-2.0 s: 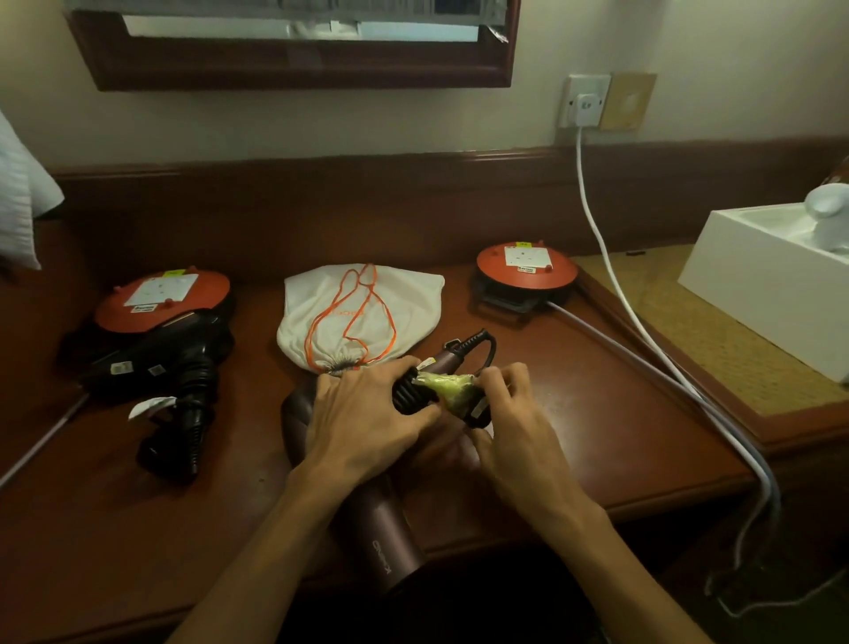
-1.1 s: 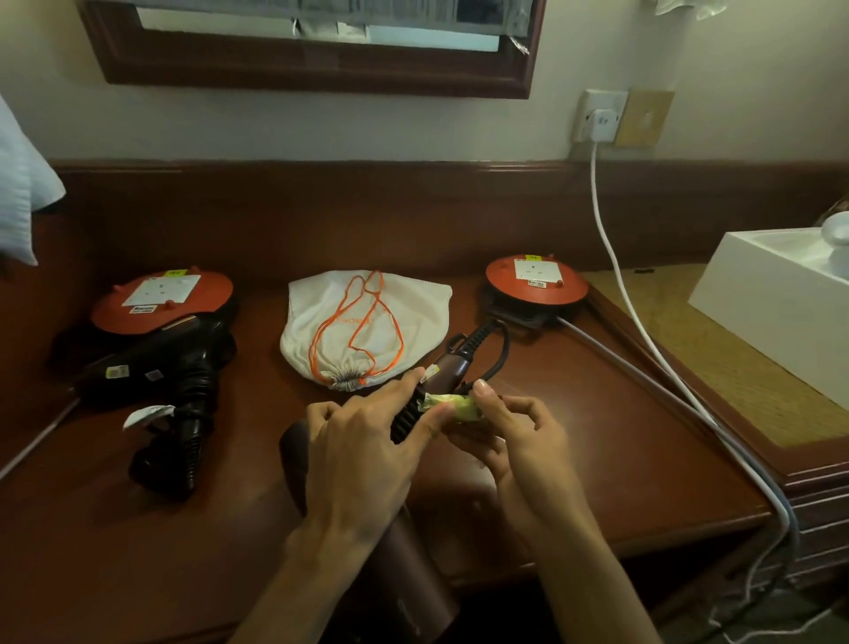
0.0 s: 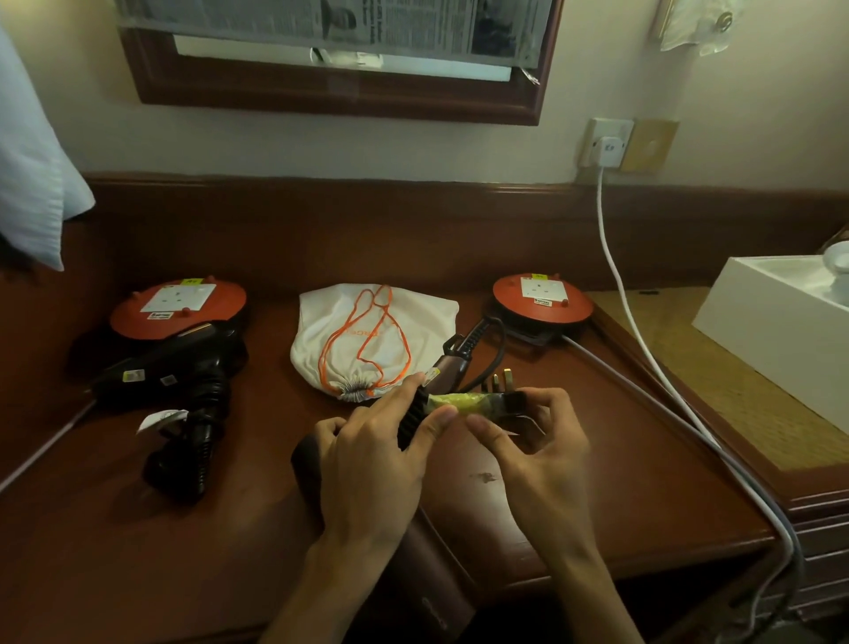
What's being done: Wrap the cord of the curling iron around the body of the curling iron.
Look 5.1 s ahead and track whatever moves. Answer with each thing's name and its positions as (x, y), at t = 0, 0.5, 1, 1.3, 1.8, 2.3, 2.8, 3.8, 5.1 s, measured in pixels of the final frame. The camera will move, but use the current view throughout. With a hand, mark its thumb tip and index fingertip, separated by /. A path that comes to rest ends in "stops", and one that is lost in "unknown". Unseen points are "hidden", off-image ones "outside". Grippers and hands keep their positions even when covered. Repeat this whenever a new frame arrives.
metallic purple hair dryer: (391, 489) (395, 485) (395, 481) (401, 486) (402, 482) (409, 481) (409, 480) (417, 482) (482, 426)
left hand: (455, 411)/(424, 374) (464, 408)/(431, 365) (455, 416)/(426, 379) (460, 420)/(432, 381) (466, 417)/(438, 377) (483, 418)/(452, 383) (481, 404)/(449, 377) (490, 412)/(469, 410) (468, 390)/(470, 346)
right hand: (468, 424)/(502, 396) (490, 323)/(503, 281) (541, 354)/(544, 329) (564, 338)/(573, 322) (542, 411)/(526, 380) (540, 394)/(547, 370) (540, 399)/(516, 383) (506, 401)/(535, 392) (497, 461)/(484, 391)

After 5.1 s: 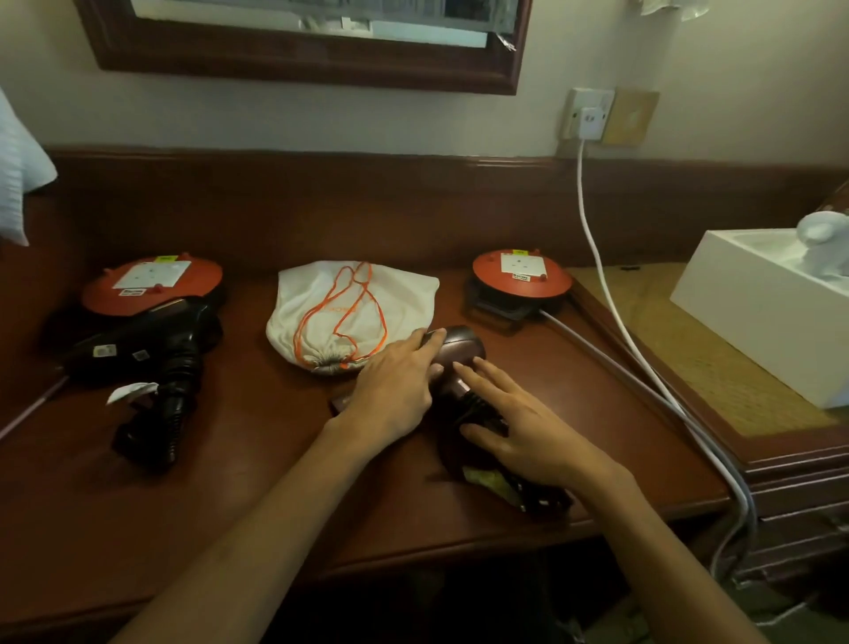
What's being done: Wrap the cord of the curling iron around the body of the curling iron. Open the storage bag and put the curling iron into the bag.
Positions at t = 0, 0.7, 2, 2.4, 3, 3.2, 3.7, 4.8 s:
metallic purple hair dryer: (451, 396) (563, 355) (567, 342) stops
left hand: (437, 360)/(441, 318) (545, 325)/(563, 291) (340, 359)/(342, 349) (337, 351)/(340, 346) (327, 348)/(329, 347) (315, 360)/(328, 339) (303, 349)/(310, 321) (296, 358)/(295, 313)
right hand: (463, 428)/(452, 361) (564, 369)/(574, 327) (344, 360)/(346, 356) (366, 345)/(358, 340) (360, 341)/(367, 347) (374, 341)/(369, 329) (383, 339)/(370, 306) (393, 335)/(391, 310)

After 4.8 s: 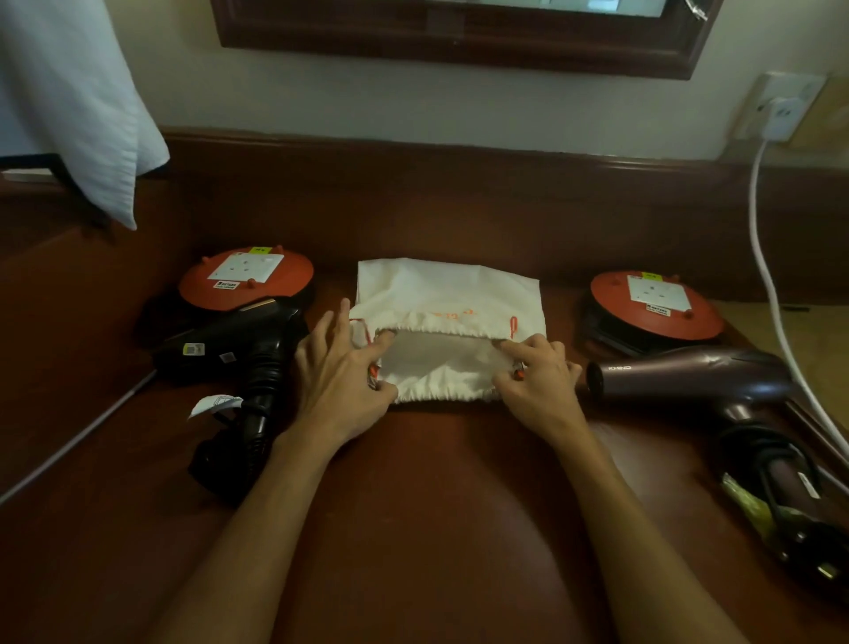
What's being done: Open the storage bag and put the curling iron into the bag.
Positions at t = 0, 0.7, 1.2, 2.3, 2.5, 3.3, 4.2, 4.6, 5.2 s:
white drawstring bag with orange cords: (447, 323) (438, 320) (443, 319) (437, 358) (445, 382) (443, 376) (451, 354) (453, 359) (464, 354)
left hand: (385, 380)/(389, 328) (345, 358)/(361, 323) (334, 361)/(349, 337) (316, 421)/(313, 404) (347, 427)/(325, 432) (423, 407)/(397, 365) (432, 386)/(418, 366) (469, 422)/(460, 415) (506, 402)/(500, 399)
right hand: (500, 368)/(497, 336) (522, 356)/(527, 325) (539, 353)/(553, 336) (566, 429)/(559, 415) (587, 421)/(587, 424) (487, 400)/(504, 365) (505, 376)/(518, 354) (623, 397)/(629, 387) (700, 441)/(763, 374)

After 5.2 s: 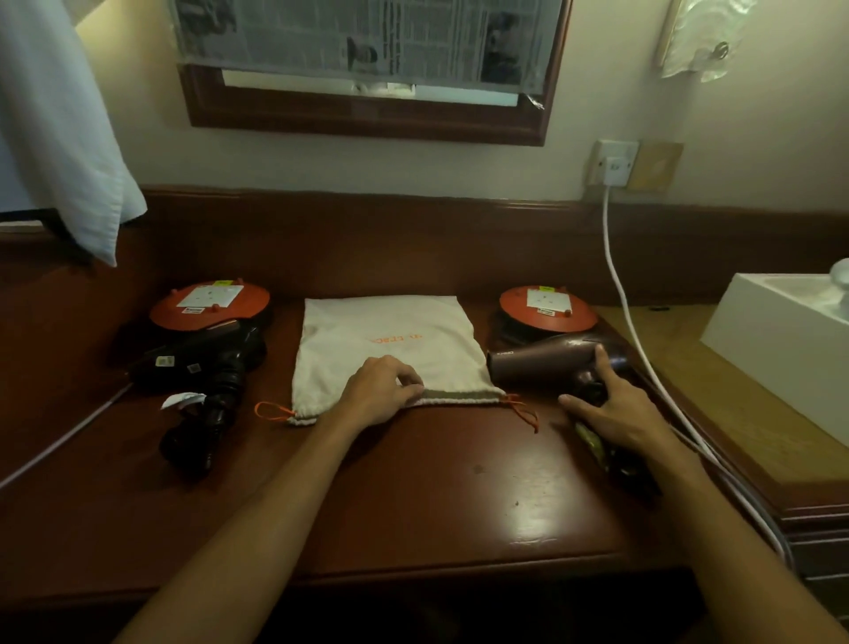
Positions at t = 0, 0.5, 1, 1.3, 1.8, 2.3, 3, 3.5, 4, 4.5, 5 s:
metallic purple hair dryer: (586, 381) (519, 401) (456, 391) (446, 381) (425, 349) (426, 348) (430, 331) (447, 365) hidden hidden hidden
white drawstring bag with orange cords: (390, 351) (390, 354) (386, 359) (380, 360) (386, 364) (385, 362) (385, 353) (392, 354) (391, 359) (387, 358) (387, 369)
left hand: (423, 384)/(420, 384) (426, 340)/(423, 339) (418, 345)/(420, 342) (421, 332)/(423, 329) (439, 320)/(442, 317) (426, 303)/(429, 295) (424, 295)/(428, 289) (400, 295)/(390, 327) (386, 369)/(372, 341) (385, 372)/(369, 340) (382, 396)/(376, 354)
right hand: (561, 398)/(602, 346) (528, 443)/(538, 358) (444, 409)/(462, 359) (442, 446)/(474, 366) (416, 381)/(434, 319) (426, 403)/(440, 325) (427, 354)/(450, 345) (479, 354)/(470, 357) (419, 343)/(417, 313) (419, 350)/(414, 316) (408, 377)/(410, 354)

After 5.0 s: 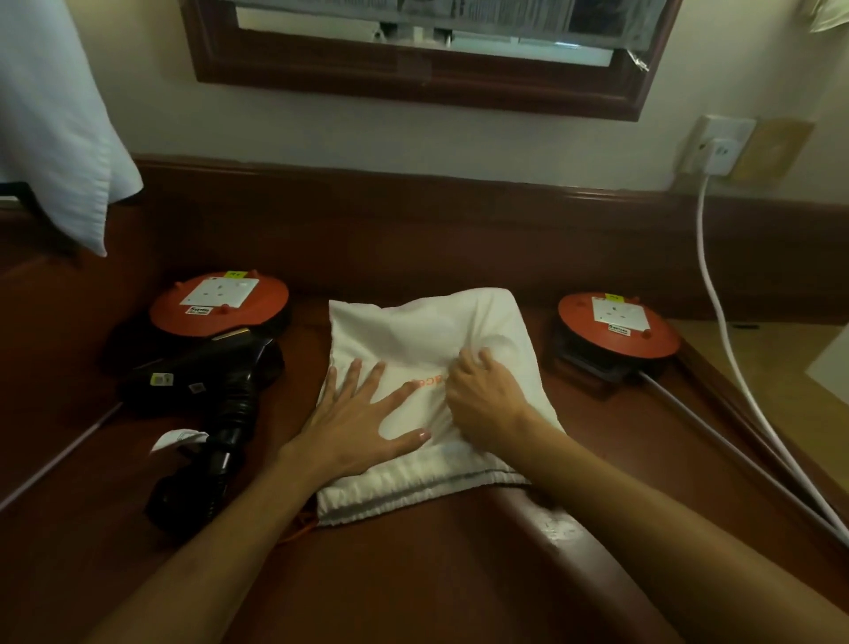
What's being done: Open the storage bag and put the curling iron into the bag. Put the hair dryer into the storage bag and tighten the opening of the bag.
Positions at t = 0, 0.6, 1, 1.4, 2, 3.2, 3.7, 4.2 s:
black hair dryer: (225, 388) (225, 388) (225, 388) (258, 379) (465, 360) (422, 438) (424, 416) hidden
white drawstring bag with orange cords: (430, 396) (435, 394) (438, 398) (438, 398) (438, 398) (457, 381) (456, 387) (452, 392)
left hand: (425, 434)/(415, 375) (420, 433)/(407, 372) (281, 433)/(236, 377) (272, 448)/(244, 401) (478, 517)/(447, 402) (419, 344)/(424, 340) (423, 353)/(427, 356) (448, 377)/(448, 387)
right hand: (454, 405)/(454, 374) (471, 401)/(471, 359) (439, 434)/(454, 382) (402, 471)/(410, 433) (496, 388)/(460, 389) (444, 512)/(443, 428) (426, 496)/(434, 411) (386, 429)/(407, 402)

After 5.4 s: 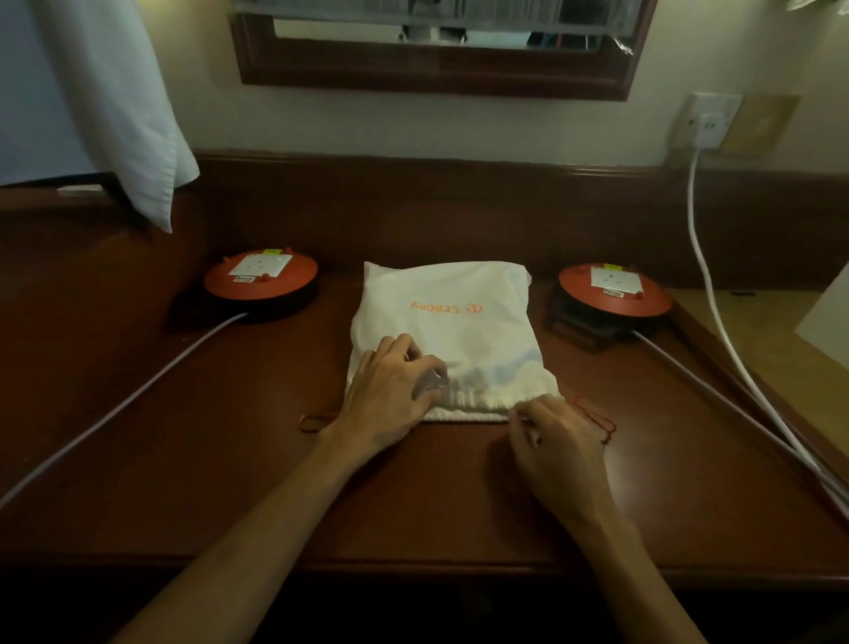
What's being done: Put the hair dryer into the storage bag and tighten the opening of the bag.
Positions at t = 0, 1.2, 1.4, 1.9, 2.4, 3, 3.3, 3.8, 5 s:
left hand: (444, 390)/(443, 370) (259, 412)/(243, 398) (367, 424)/(357, 404) (325, 403)/(322, 411) (397, 411)/(391, 417) (334, 404)/(335, 412) (341, 399)/(337, 410) (373, 308)/(368, 310) (430, 276)/(421, 264)
right hand: (512, 419)/(514, 418) (610, 408)/(626, 401) (517, 420)/(524, 405) (567, 407)/(568, 428) (489, 410)/(487, 426) (523, 400)/(530, 421) (522, 401)/(530, 426) (574, 298)/(548, 280) (448, 283)/(459, 262)

